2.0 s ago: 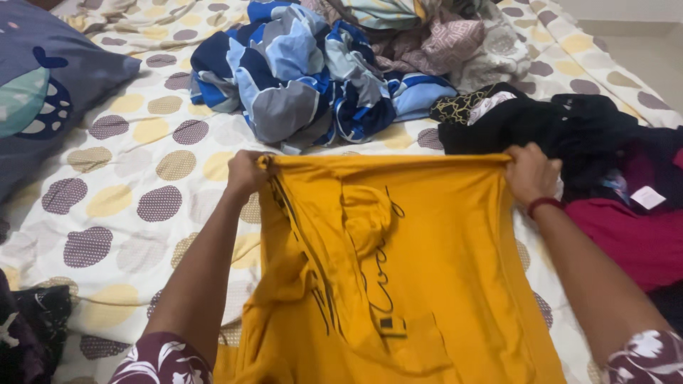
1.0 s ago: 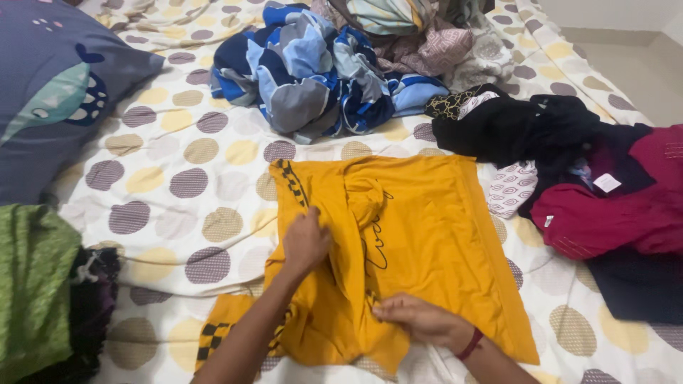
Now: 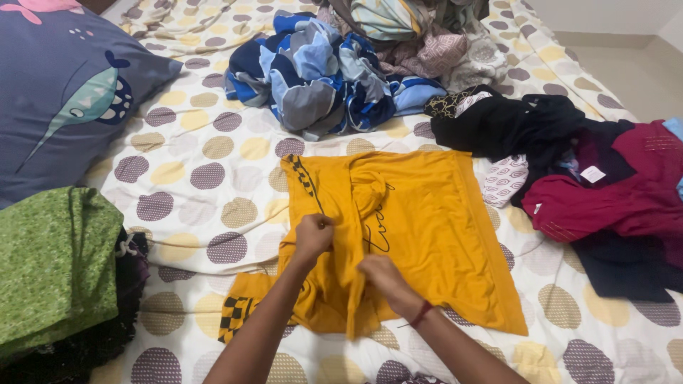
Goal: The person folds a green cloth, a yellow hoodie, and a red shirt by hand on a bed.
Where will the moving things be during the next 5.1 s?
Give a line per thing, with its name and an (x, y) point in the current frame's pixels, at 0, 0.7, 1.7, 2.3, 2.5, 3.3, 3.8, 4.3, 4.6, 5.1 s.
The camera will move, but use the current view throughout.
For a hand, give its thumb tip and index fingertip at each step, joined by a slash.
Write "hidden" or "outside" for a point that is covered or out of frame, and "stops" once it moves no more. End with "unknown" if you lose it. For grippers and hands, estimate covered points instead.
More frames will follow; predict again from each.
yellow hoodie: (384, 243) (380, 238) (380, 238) (379, 237) (379, 236) (378, 233) (376, 235) (377, 232) (378, 231) (372, 234)
left hand: (330, 228)/(333, 225) (333, 255)/(317, 229) (349, 255)/(345, 248) (342, 243)/(334, 241) (332, 240)/(328, 239) (351, 279)/(335, 228) (361, 229)/(359, 177) (358, 244)/(353, 180) stops
right hand: (361, 262)/(354, 266) (364, 308)/(356, 305) (342, 226)/(352, 221) (349, 226)/(355, 209) (343, 246)/(350, 230) (444, 260)/(463, 234) (394, 217)/(402, 193) (444, 179)/(457, 163) (376, 176)/(380, 155) (438, 163)/(452, 148)

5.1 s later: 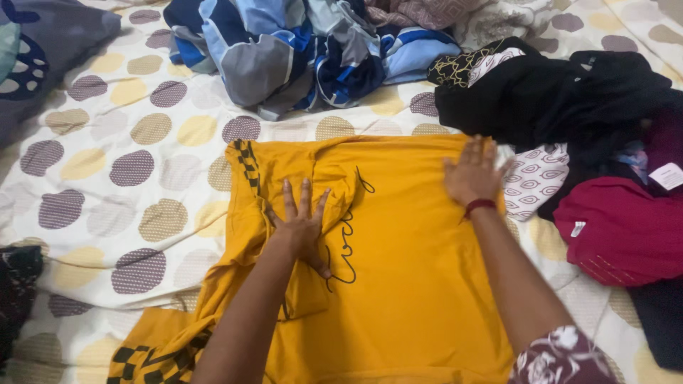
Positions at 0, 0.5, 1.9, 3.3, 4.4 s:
yellow hoodie: (352, 259) (354, 265) (359, 276) (339, 280) outside
left hand: (324, 281)/(324, 190) (326, 283)/(325, 193) (258, 270)/(256, 256) (180, 342)/(175, 332) (362, 142)/(362, 76)
right hand: (447, 162)/(469, 141) (453, 227)/(475, 197) (307, 247)/(313, 215) (383, 174)/(392, 163) (360, 28)/(346, 57)

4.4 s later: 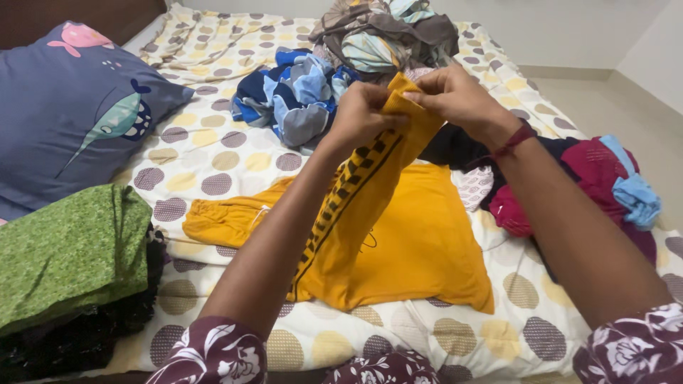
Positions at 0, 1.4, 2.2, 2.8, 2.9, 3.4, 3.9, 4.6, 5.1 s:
yellow hoodie: (374, 235) (384, 235) (392, 219) (390, 213) (387, 214) (400, 206) (409, 212) (415, 175) (387, 150)
left hand: (403, 122)/(402, 107) (361, 238)/(363, 218) (350, 197)/(348, 194) (321, 210)/(320, 203) (319, 211)/(315, 204) (318, 199)/(313, 187) (319, 221)/(320, 218) (312, 127)/(309, 122) (375, 63)/(360, 60)
right hand: (408, 96)/(401, 102) (492, 113)/(484, 100) (623, 74)/(617, 70) (659, 40)/(651, 30) (664, 40)/(655, 31) outside/(673, 34) outside outside (658, 162)/(663, 164)

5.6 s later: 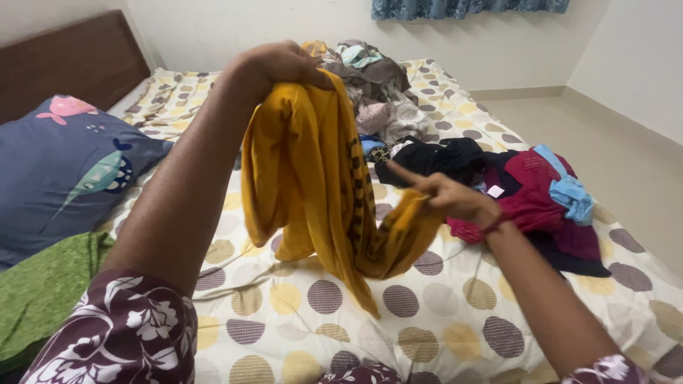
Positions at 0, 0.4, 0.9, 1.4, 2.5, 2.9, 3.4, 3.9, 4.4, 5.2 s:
yellow hoodie: (320, 187) (306, 184) (346, 146) (350, 153) (320, 199) (283, 277) (270, 271) (277, 281) (285, 282) (273, 281)
left hand: (327, 84)/(322, 80) (313, 77)/(307, 69) (271, 112)/(267, 92) (275, 116)/(273, 107) (240, 185)/(241, 184) (209, 325)/(213, 315) (294, 275)/(313, 291) (275, 295)/(306, 320) (283, 326)/(293, 325) (266, 311)/(271, 313)
right hand: (425, 208)/(403, 209) (362, 187)/(357, 181) (466, 72)/(445, 56) (474, 86)/(462, 68) (374, 222)/(369, 221) (317, 350)/(308, 349) (358, 259)/(341, 255) (347, 144)/(348, 143) (319, 173)/(323, 166) (272, 273)/(287, 246)

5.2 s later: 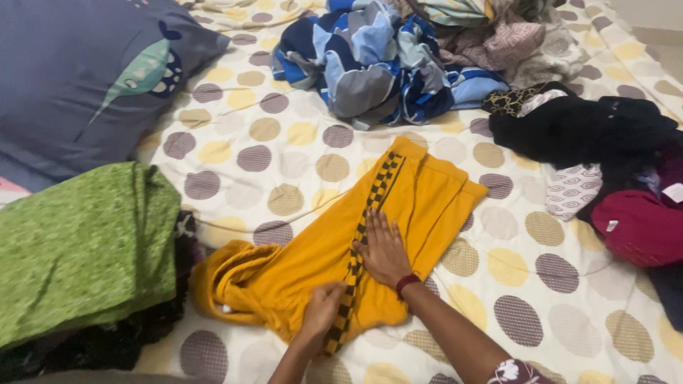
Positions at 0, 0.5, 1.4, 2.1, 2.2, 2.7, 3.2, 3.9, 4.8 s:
yellow hoodie: (352, 251) (350, 250) (375, 241) (379, 245) (378, 246) (374, 244) (377, 238) (386, 237) (387, 233)
left hand: (342, 284)/(346, 286) (237, 287)/(221, 290) (390, 250)/(359, 230) (320, 267)/(315, 265) (319, 264)/(310, 259) (301, 257)/(298, 261) (300, 254)/(296, 260) (352, 253)/(327, 235) (355, 262)/(335, 233)
right hand: (353, 241)/(371, 210) (344, 254)/(362, 221) (394, 221)/(363, 222) (398, 211)/(389, 201) (403, 204)/(392, 198) (402, 197)/(414, 181) (415, 202)/(416, 199) (395, 228)/(391, 215) (356, 251)/(347, 212)

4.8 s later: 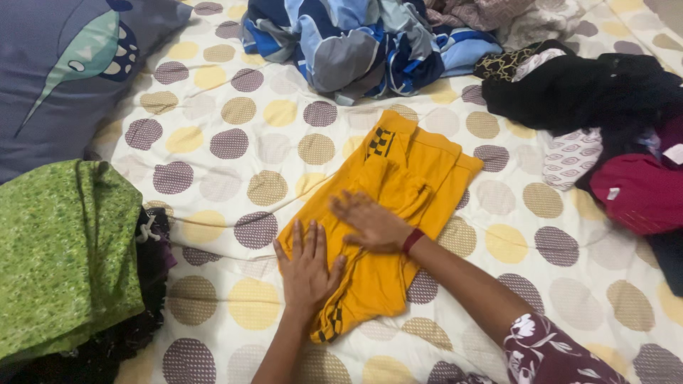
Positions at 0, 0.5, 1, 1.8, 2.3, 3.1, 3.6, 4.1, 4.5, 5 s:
yellow hoodie: (374, 222) (371, 220) (376, 220) (359, 259) (372, 254) (378, 218) (379, 220) (377, 222) (381, 221) (381, 218)
left hand: (341, 255)/(318, 226) (333, 251)/(315, 222) (291, 248)/(271, 237) (257, 291)/(271, 281) (296, 206)/(296, 201) (355, 149)/(346, 154) (372, 186)/(364, 165) (373, 217)/(365, 185) (358, 228)/(352, 198) (320, 265)/(329, 230)
right hand: (342, 243)/(330, 202) (386, 179)/(398, 149) (312, 355)/(306, 306) (342, 353)/(318, 340) (412, 239)/(393, 226) (424, 179)/(417, 171) (429, 172)/(432, 160) (371, 204)/(377, 177) (406, 200)/(432, 180) (378, 289)/(383, 238)

